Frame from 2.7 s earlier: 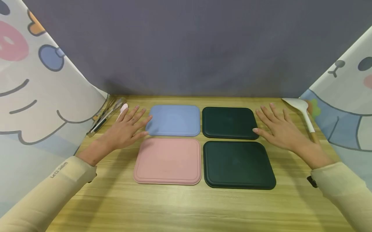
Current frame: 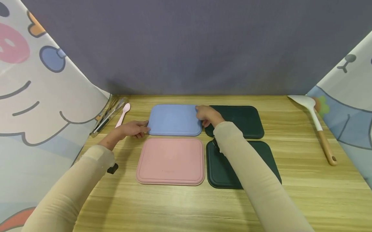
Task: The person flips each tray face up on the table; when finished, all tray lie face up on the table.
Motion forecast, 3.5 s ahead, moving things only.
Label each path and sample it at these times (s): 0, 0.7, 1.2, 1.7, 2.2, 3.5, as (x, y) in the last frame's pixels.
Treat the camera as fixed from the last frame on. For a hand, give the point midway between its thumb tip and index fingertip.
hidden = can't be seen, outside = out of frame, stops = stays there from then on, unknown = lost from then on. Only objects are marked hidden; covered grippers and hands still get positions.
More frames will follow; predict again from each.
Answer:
light blue tray: (174, 120) (173, 117) (173, 116) (172, 112) (169, 108) (169, 99)
left hand: (146, 125) (144, 118) (144, 117) (146, 111) (144, 103) (149, 87)
right hand: (196, 110) (196, 109) (197, 110) (198, 110) (196, 110) (186, 80)

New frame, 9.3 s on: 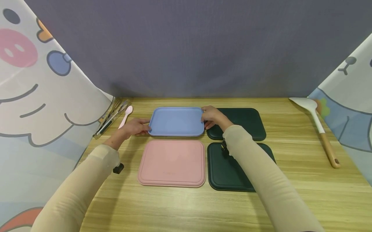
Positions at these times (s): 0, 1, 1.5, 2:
left hand: (148, 124) (148, 125) (148, 126) (160, 110)
right hand: (201, 113) (201, 113) (201, 113) (225, 101)

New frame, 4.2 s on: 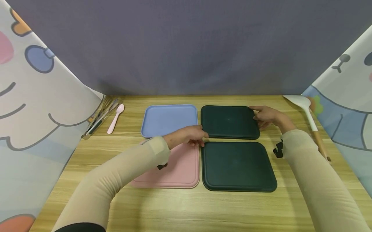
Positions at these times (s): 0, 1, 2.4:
dark green tray: (230, 122) (230, 117) (229, 107)
left hand: (205, 131) (207, 118) (215, 96)
right hand: (255, 112) (256, 112) (249, 86)

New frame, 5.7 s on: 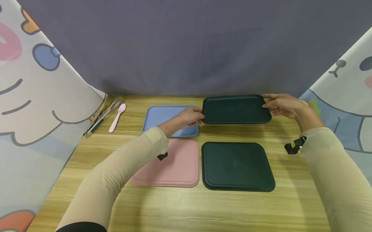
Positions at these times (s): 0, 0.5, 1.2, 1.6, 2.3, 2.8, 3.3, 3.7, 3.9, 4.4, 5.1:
dark green tray: (236, 110) (235, 116) (232, 119) stops
left hand: (203, 112) (206, 118) (205, 121) (204, 121) (204, 124) (205, 124) (205, 125) (200, 122) (185, 122) (146, 149) (130, 168)
right hand: (266, 98) (261, 107) (257, 112) (256, 111) (256, 111) (256, 112) (255, 113) (256, 111) (257, 109) (218, 127) (190, 155)

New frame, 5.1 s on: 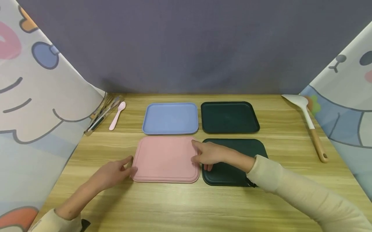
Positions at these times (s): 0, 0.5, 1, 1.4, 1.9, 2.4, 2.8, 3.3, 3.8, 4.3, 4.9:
pink tray: (166, 159) (165, 158) (164, 158) (164, 159) (161, 158) (158, 154) (156, 151) (154, 149) (152, 147) (157, 146) (158, 144)
left hand: (131, 165) (131, 167) (130, 166) (129, 168) (126, 163) (124, 158) (125, 152) (124, 147) (124, 141) (135, 141) (152, 142)
right hand: (190, 152) (188, 153) (190, 151) (191, 151) (190, 151) (189, 150) (188, 150) (186, 150) (186, 135) (155, 117) (154, 115)

